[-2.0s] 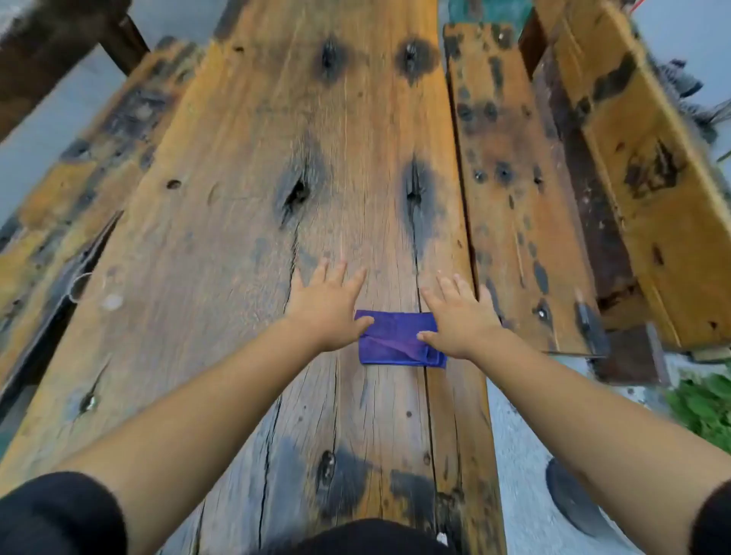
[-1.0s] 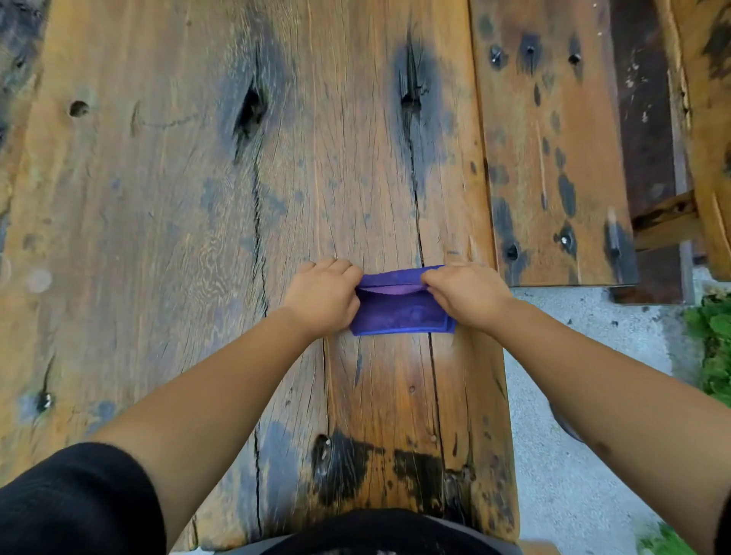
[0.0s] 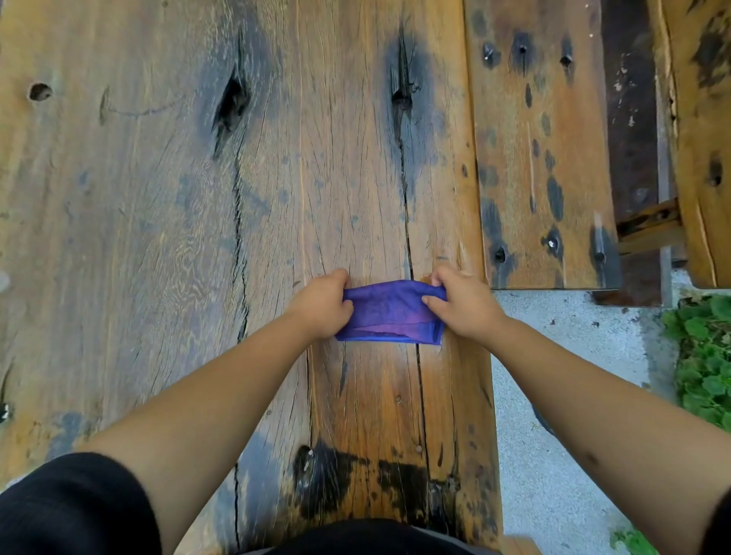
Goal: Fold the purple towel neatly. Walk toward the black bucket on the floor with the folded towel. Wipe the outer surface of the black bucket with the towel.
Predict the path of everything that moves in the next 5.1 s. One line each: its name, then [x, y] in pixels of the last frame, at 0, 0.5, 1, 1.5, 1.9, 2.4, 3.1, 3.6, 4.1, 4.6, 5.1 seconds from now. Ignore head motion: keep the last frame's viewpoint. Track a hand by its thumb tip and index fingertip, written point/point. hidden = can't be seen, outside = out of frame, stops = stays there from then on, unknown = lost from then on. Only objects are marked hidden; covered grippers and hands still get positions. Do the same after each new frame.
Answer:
purple towel: [392, 312] [377, 320] [372, 328] [418, 356] [539, 515] outside outside [659, 518] [636, 497] [663, 497] [642, 417]
black bucket with silver rim: [600, 418] [600, 418] [600, 418] [600, 418] [600, 418] [600, 418] [600, 418] [600, 418] [600, 418] [602, 410] [598, 400]
left hand: [343, 298]/[342, 292] [353, 297]/[366, 313] [359, 322]/[359, 320] [394, 362]/[395, 345] [521, 487]/[525, 474] outside outside [657, 503]/[663, 499] [603, 468]/[608, 456] [616, 440]/[609, 436] [608, 395]/[616, 394]
right hand: [426, 299]/[437, 292] [395, 311]/[388, 272] [389, 332]/[397, 294] [423, 355]/[433, 326] [556, 514]/[587, 481] outside outside [664, 521]/[688, 524] [640, 497]/[660, 508] [667, 496]/[684, 508] [632, 417]/[658, 418]

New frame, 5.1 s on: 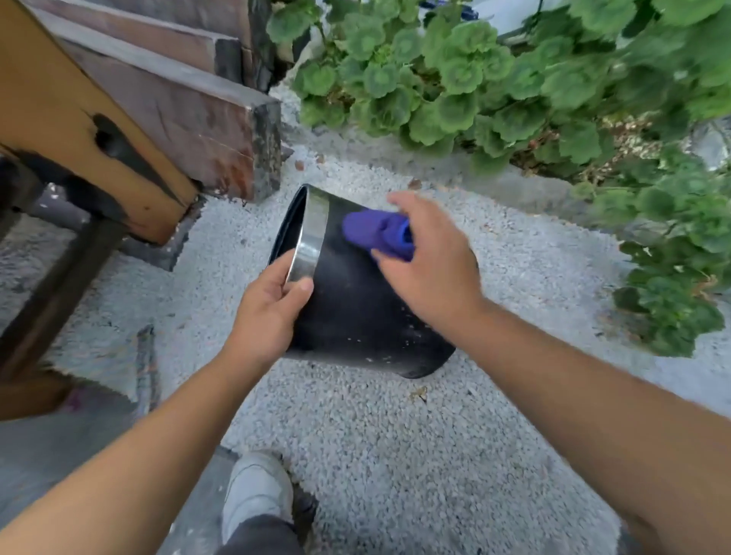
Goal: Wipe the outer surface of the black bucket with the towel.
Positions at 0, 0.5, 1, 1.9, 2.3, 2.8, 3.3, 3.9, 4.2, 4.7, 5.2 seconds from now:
purple towel: [380, 232] [321, 276] [405, 264] [382, 256] [441, 260] [359, 271] [439, 264] [394, 265] [344, 262] [424, 267] [361, 270]
black bucket with silver rim: [365, 284] [364, 291] [353, 285] [363, 279] [359, 279] [363, 277] [356, 279] [345, 286] [353, 292] [347, 290] [352, 274]
left hand: [312, 282]/[324, 261] [298, 309]/[308, 290] [310, 299]/[304, 263] [339, 317]/[317, 255] [344, 312]/[320, 249] [345, 308]/[323, 246] [340, 301]/[321, 238] [319, 300]/[329, 254] [338, 315]/[334, 253] [315, 338]/[306, 293] [322, 319]/[306, 251]
right hand: [373, 255]/[385, 202] [293, 304]/[301, 260] [387, 282]/[393, 249] [371, 283]/[372, 243] [430, 277]/[437, 242] [344, 300]/[345, 261] [425, 281]/[433, 244] [386, 274]/[394, 229] [336, 288]/[337, 248] [414, 279]/[422, 247] [357, 270]/[359, 236]

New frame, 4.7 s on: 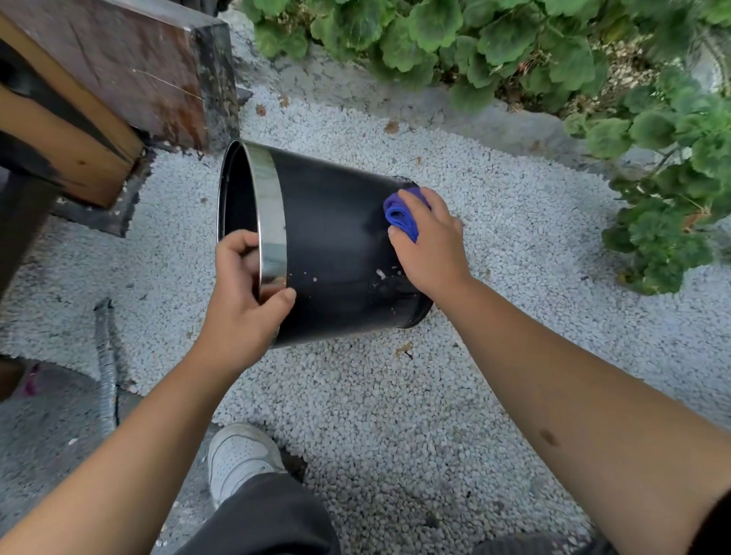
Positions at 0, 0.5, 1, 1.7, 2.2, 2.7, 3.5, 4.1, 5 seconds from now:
purple towel: [405, 213] [333, 214] [364, 217] [391, 220] [328, 252] [398, 239] [329, 214] [290, 197] [364, 179]
black bucket with silver rim: [321, 243] [324, 225] [319, 230] [315, 235] [314, 239] [313, 236] [314, 225] stops
left hand: [286, 295]/[270, 243] [293, 274]/[268, 195] [276, 276]/[250, 202] [285, 295]/[271, 260] [265, 299]/[248, 245] [269, 313]/[256, 255] [294, 264]/[296, 219] [281, 265]/[290, 209] [298, 280]/[286, 249]
right hand: [395, 226]/[403, 191] [329, 213]/[329, 173] [359, 239]/[362, 199] [386, 237]/[392, 200] [328, 286]/[321, 240] [392, 263]/[394, 223] [329, 218]/[319, 199] [275, 233]/[268, 186] [359, 189]/[354, 146]

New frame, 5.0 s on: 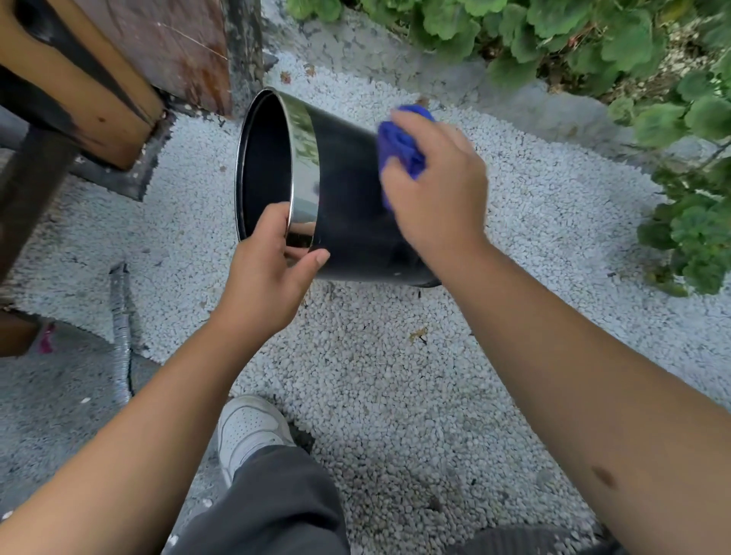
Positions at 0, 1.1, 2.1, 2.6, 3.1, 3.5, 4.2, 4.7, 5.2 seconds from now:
purple towel: [402, 149] [410, 167] [453, 183] [327, 140] [417, 179] [447, 177] [351, 160] [448, 170] [340, 114]
black bucket with silver rim: [340, 192] [338, 208] [344, 210] [356, 198] [343, 199] [343, 199] [341, 209] [336, 208] [332, 226]
left hand: [323, 253]/[315, 218] [295, 233]/[279, 219] [304, 242]/[271, 196] [313, 228]/[263, 153] [298, 227]/[237, 148] [290, 248]/[276, 237] [300, 224]/[296, 185] [308, 237]/[311, 181] [287, 214]/[293, 170]
right hand: [397, 159]/[394, 112] [400, 185]/[401, 142] [443, 205]/[443, 167] [323, 177]/[313, 116] [408, 207]/[406, 161] [439, 200]/[439, 159] [341, 194]/[338, 136] [438, 196]/[443, 148] [331, 156]/[327, 84]

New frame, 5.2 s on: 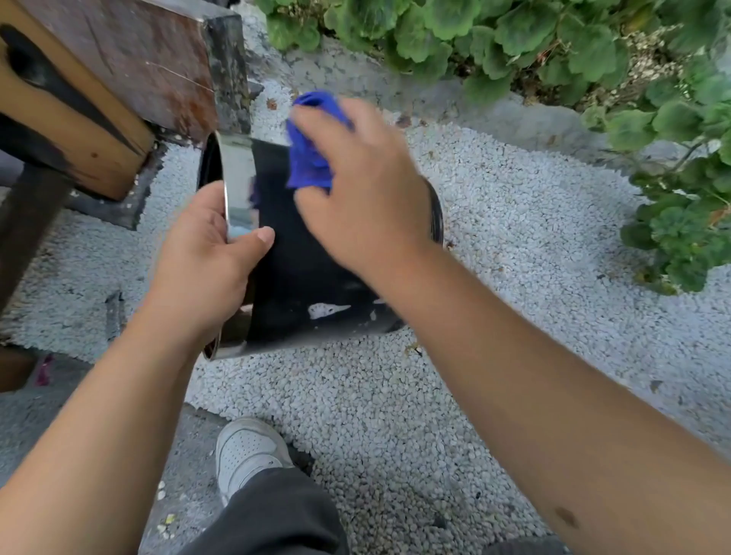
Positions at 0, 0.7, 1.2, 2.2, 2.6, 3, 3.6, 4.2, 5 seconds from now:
purple towel: [314, 141] [409, 192] [296, 180] [419, 194] [311, 201] [414, 211] [428, 182] [330, 208] [413, 223]
black bucket with silver rim: [315, 246] [313, 240] [320, 239] [310, 232] [317, 222] [314, 223] [313, 223] [308, 243] [314, 244]
left hand: [270, 237]/[274, 194] [311, 246]/[240, 167] [294, 228]/[251, 170] [271, 264]/[237, 198] [288, 247]/[260, 178] [285, 247]/[255, 189] [278, 254]/[292, 201] [284, 274]/[287, 192] [270, 280]/[255, 218]
right hand: [308, 180]/[300, 114] [401, 211]/[399, 171] [290, 218]/[286, 154] [408, 208]/[418, 169] [304, 236]/[297, 181] [407, 230]/[410, 193] [426, 193]/[420, 163] [329, 239]/[319, 193] [408, 244]/[408, 212]

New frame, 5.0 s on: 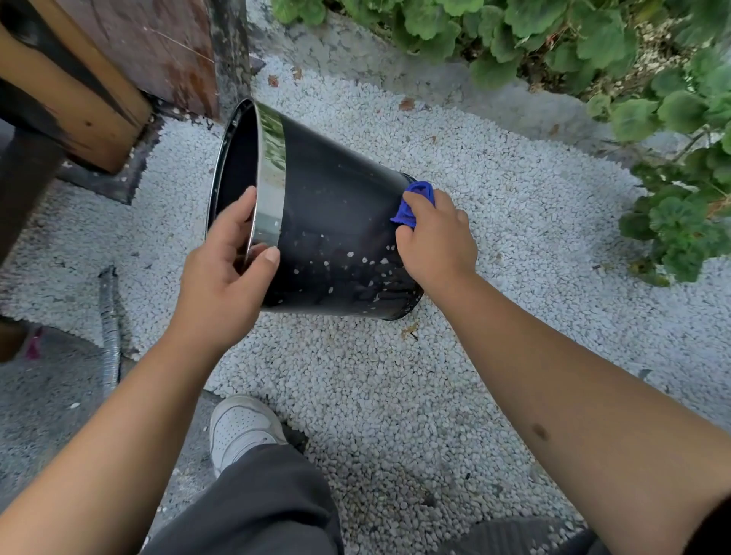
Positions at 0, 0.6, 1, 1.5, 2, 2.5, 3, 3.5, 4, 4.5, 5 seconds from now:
purple towel: [415, 204] [297, 191] [373, 210] [412, 220] [285, 166] [385, 190] [415, 185] [356, 190] [357, 184] [393, 183] [338, 197]
black bucket with silver rim: [316, 216] [320, 205] [317, 208] [320, 212] [325, 215] [314, 228] [320, 226] [308, 229] [307, 230] [312, 226] [316, 226]
left hand: [271, 251]/[258, 188] [271, 232]/[251, 163] [264, 230]/[244, 164] [279, 283]/[276, 220] [281, 229]/[296, 190] [277, 245]/[246, 174] [298, 238]/[260, 166] [277, 236]/[249, 173] [277, 232]/[249, 174] [288, 229]/[263, 171] [262, 228]/[241, 173]
right hand: [409, 225]/[410, 192] [292, 224]/[292, 178] [363, 244]/[365, 204] [405, 246]/[409, 211] [284, 205]/[277, 154] [377, 210]/[374, 184] [413, 189]/[403, 170] [348, 181]/[356, 161] [337, 193]/[349, 168] [392, 187]/[384, 169] [334, 220]/[329, 196]

